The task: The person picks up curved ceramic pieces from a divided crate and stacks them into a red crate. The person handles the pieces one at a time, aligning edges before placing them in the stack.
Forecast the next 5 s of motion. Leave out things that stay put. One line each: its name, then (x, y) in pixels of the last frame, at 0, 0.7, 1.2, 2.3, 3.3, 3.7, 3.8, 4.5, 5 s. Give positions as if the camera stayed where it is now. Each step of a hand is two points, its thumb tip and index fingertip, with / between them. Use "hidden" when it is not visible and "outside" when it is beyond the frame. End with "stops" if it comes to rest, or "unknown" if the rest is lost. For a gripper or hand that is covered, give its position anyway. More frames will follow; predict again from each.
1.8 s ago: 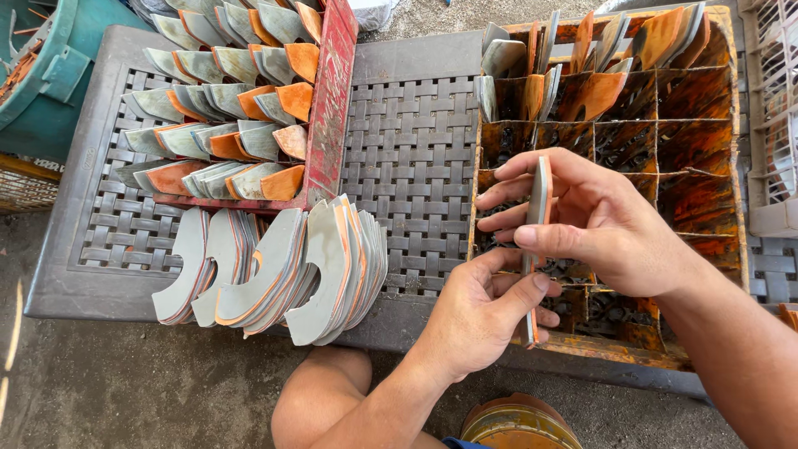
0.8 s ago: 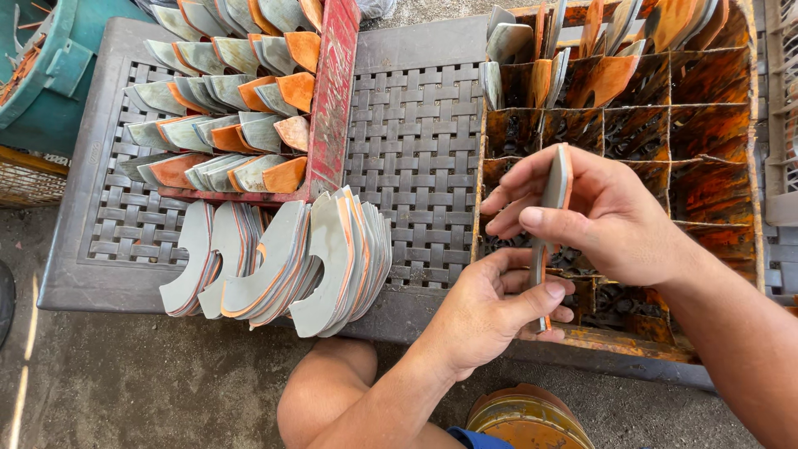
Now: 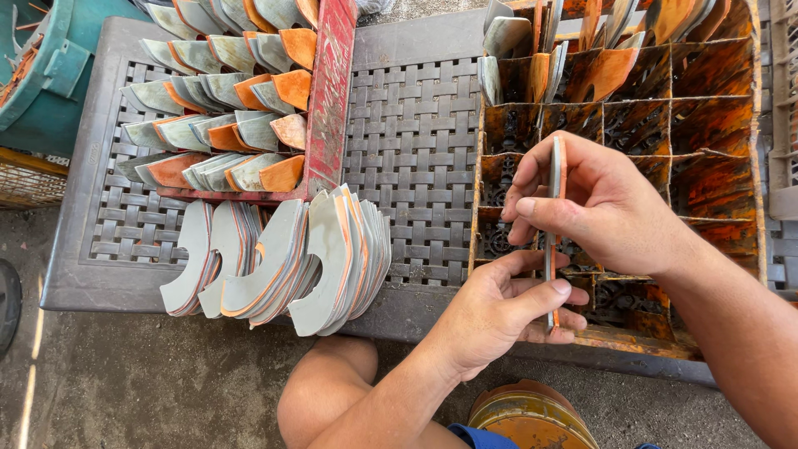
stack of gray and orange curved pieces: (554, 232) (602, 242) (588, 266) (536, 251) (516, 240) (515, 242) (515, 245) (527, 261) (536, 248)
gray curved piece: (632, 41) (632, 41) (632, 41) outside (528, 239) (522, 242) (522, 245) (533, 261) (542, 248)
left hand: (559, 280)/(565, 264) (581, 297)/(592, 292) (596, 296)/(599, 269) (545, 262)/(543, 237) (527, 252)/(524, 224) (528, 255)/(527, 229) (529, 257)/(530, 235) (538, 274)/(541, 250) (544, 281)/(551, 268)
right hand: (528, 202)/(521, 186) (707, 93)/(594, 191) (614, 138)/(569, 226) (773, 11)/outside (534, 217)/(510, 165) (529, 213)/(508, 161) (526, 219)/(503, 156) (533, 270)/(503, 155) (536, 261)/(506, 148)

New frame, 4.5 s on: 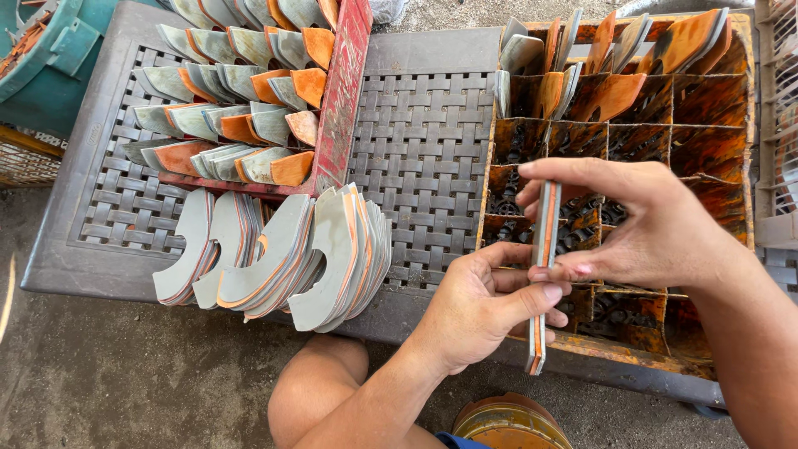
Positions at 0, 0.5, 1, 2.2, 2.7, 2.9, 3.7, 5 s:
stack of gray and orange curved pieces: (541, 272) (550, 260) (547, 263) (655, 268) (634, 237) (623, 242) (595, 233) (568, 243)
gray curved piece: (549, 272) (558, 260) (555, 263) hidden hidden hidden hidden (607, 243)
left hand: (551, 286)/(552, 263) (556, 293)/(559, 281) (555, 298)/(560, 286) (643, 308)/(656, 308) (628, 296)/(621, 277) (635, 302)/(616, 315) (552, 223)/(586, 265) (529, 229)/(573, 271)
right hand: (548, 281)/(526, 166) (552, 273)/(528, 160) (554, 280)/(523, 158) outside/(684, 202) outside/(667, 194) outside/(667, 195) (781, 102)/(635, 172) (677, 229)/(596, 209)

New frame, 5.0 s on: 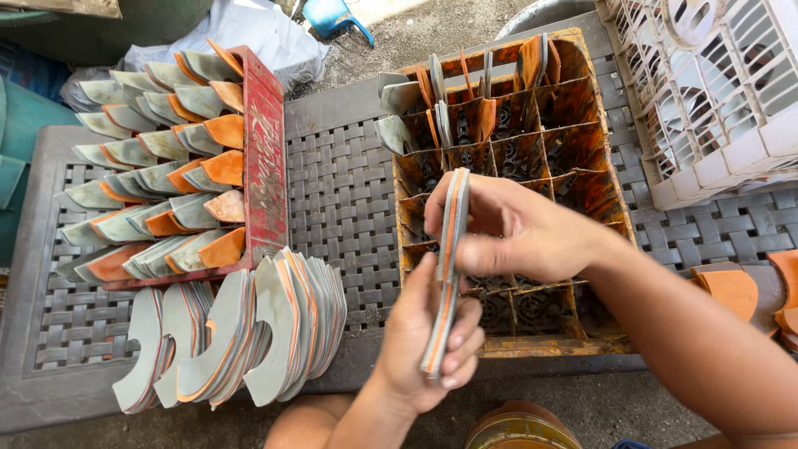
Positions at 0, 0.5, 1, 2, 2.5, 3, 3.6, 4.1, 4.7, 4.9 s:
orange curved piece: (486, 118) (486, 118) (486, 118) (610, 194) (554, 191) (651, 196) (612, 313) (582, 301) (561, 336) (563, 341)
gray curved piece: (444, 125) (444, 125) (444, 125) (444, 125) (449, 120) (507, 175) (556, 333) (555, 318) (553, 336) (556, 341)
left hand: (427, 262)/(470, 290) (487, 295)/(494, 312) (504, 326)/(477, 317) (456, 303)/(434, 297) (466, 316)/(439, 307) (461, 293)/(404, 228) (570, 350)/(566, 316) (561, 342)/(556, 309) (563, 345)/(571, 327) (563, 351)/(567, 333)
right hand: (487, 254)/(454, 239) (680, 23)/(664, 15) (506, 138)/(512, 92) (480, 129)/(485, 72) (457, 140)/(455, 99) (557, 213)/(564, 153) (642, 246)/(616, 226) (589, 289)/(570, 217) (560, 324)/(542, 244) (566, 355)/(551, 235)

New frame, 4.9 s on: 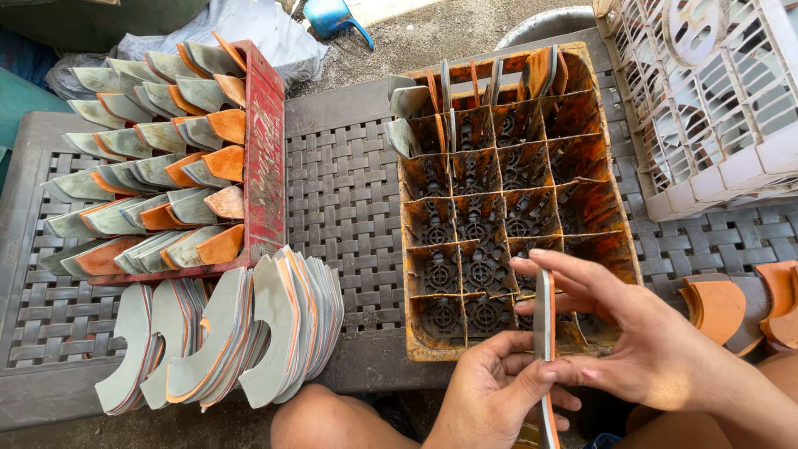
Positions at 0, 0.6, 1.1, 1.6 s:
right hand: (554, 370)/(540, 249) (560, 325)/(527, 276) (560, 356)/(533, 244) (570, 354)/(532, 250)

